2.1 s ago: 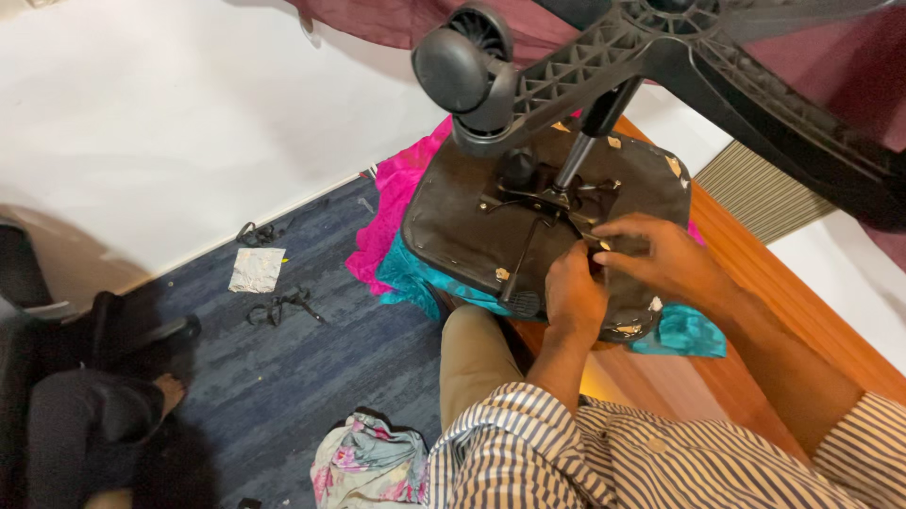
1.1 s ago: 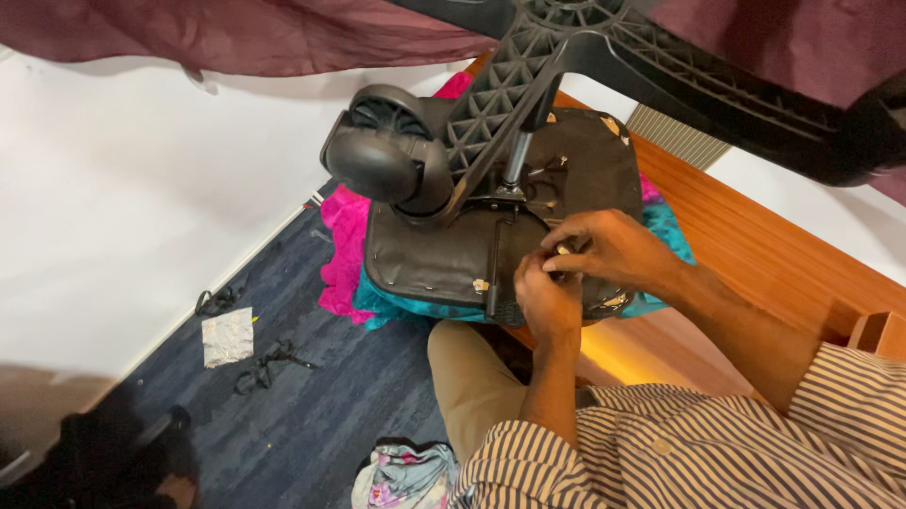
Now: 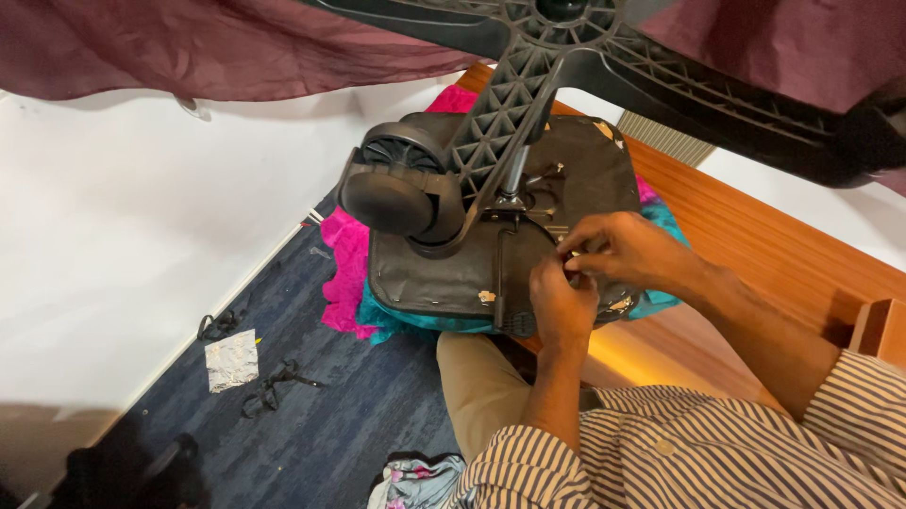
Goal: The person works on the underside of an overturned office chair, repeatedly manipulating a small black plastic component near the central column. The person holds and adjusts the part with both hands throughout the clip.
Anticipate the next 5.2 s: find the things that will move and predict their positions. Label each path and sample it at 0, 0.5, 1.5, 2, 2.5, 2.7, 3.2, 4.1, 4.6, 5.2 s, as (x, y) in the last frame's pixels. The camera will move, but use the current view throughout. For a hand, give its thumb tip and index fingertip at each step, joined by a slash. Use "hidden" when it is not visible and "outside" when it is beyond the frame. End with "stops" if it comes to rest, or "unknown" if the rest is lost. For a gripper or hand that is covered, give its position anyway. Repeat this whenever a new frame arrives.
left hand: (585, 266)/(569, 257) (586, 261)/(566, 255) (576, 270)/(555, 251) (588, 262)/(563, 254) (577, 260)/(561, 248) (583, 258)/(560, 237) (582, 264)/(566, 251) (579, 262)/(566, 245) (579, 262)/(564, 238) (570, 254)/(558, 234)
right hand: (569, 268)/(562, 250) (566, 265)/(571, 244) (568, 267)/(552, 249) (568, 254)/(574, 242) (574, 263)/(582, 233) (565, 262)/(552, 245) (569, 264)/(572, 243) (573, 258)/(559, 229) (566, 268)/(550, 250) (564, 263)/(548, 236)

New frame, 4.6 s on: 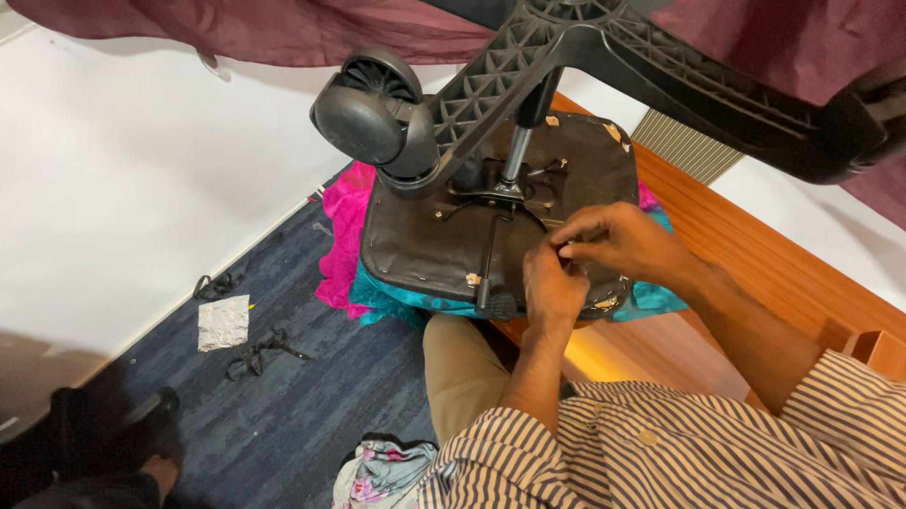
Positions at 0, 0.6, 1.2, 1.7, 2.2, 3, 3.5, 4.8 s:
right hand: (561, 255)/(548, 239) (559, 249)/(547, 223) (561, 243)/(566, 231) (561, 258)/(544, 228) (556, 258)/(544, 239) (564, 243)/(568, 224) (564, 250)/(548, 227) (557, 241)/(555, 226)

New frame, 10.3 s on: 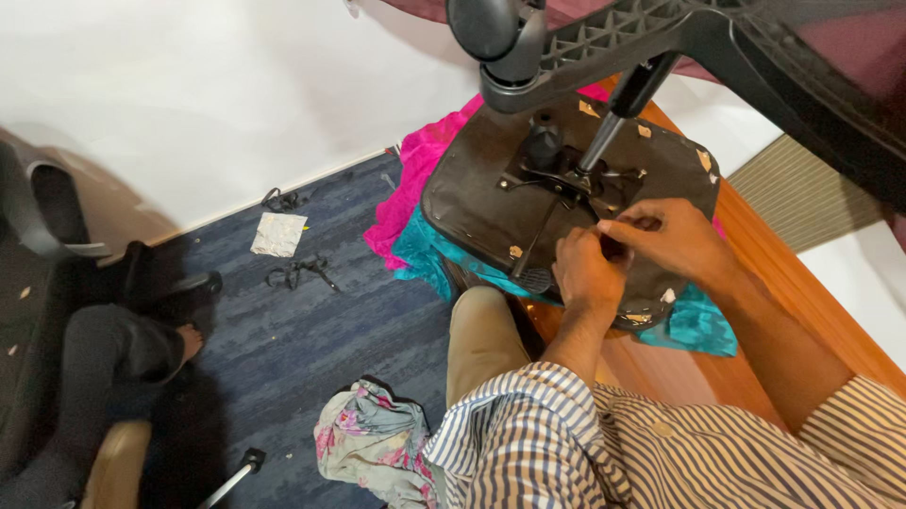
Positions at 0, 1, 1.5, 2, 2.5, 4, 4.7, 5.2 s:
right hand: (612, 234)/(618, 229) (615, 248)/(607, 231) (622, 245)/(630, 233) (616, 248)/(618, 224) (618, 251)/(605, 229) (624, 250)/(611, 235) (617, 252)/(605, 232) (615, 247)/(614, 235)

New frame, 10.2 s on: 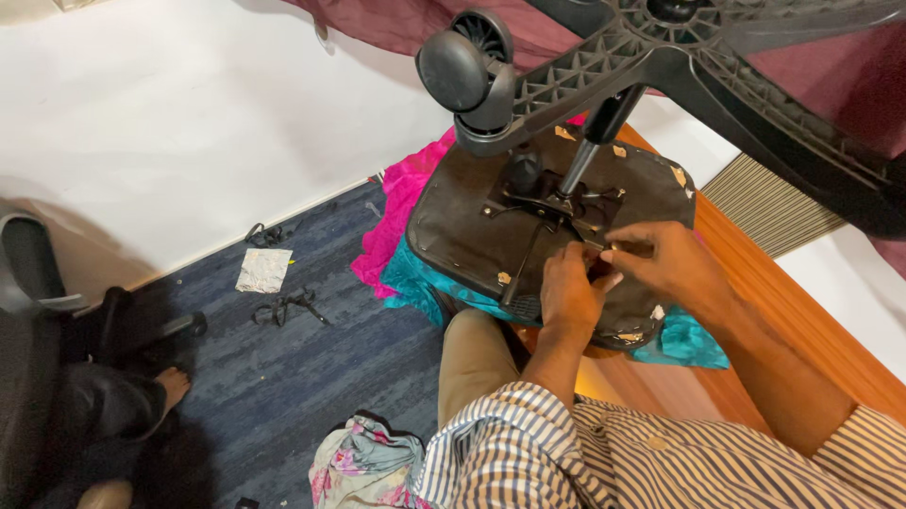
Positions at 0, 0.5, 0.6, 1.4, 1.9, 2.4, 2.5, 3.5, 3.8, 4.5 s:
right hand: (611, 257)/(612, 237) (623, 263)/(593, 247) (622, 264)/(592, 249) (603, 264)/(590, 244) (601, 260)/(604, 245) (601, 266)/(598, 238) (605, 262)/(594, 242) (600, 264)/(599, 239) (602, 259)/(607, 245) (602, 260)/(605, 249)

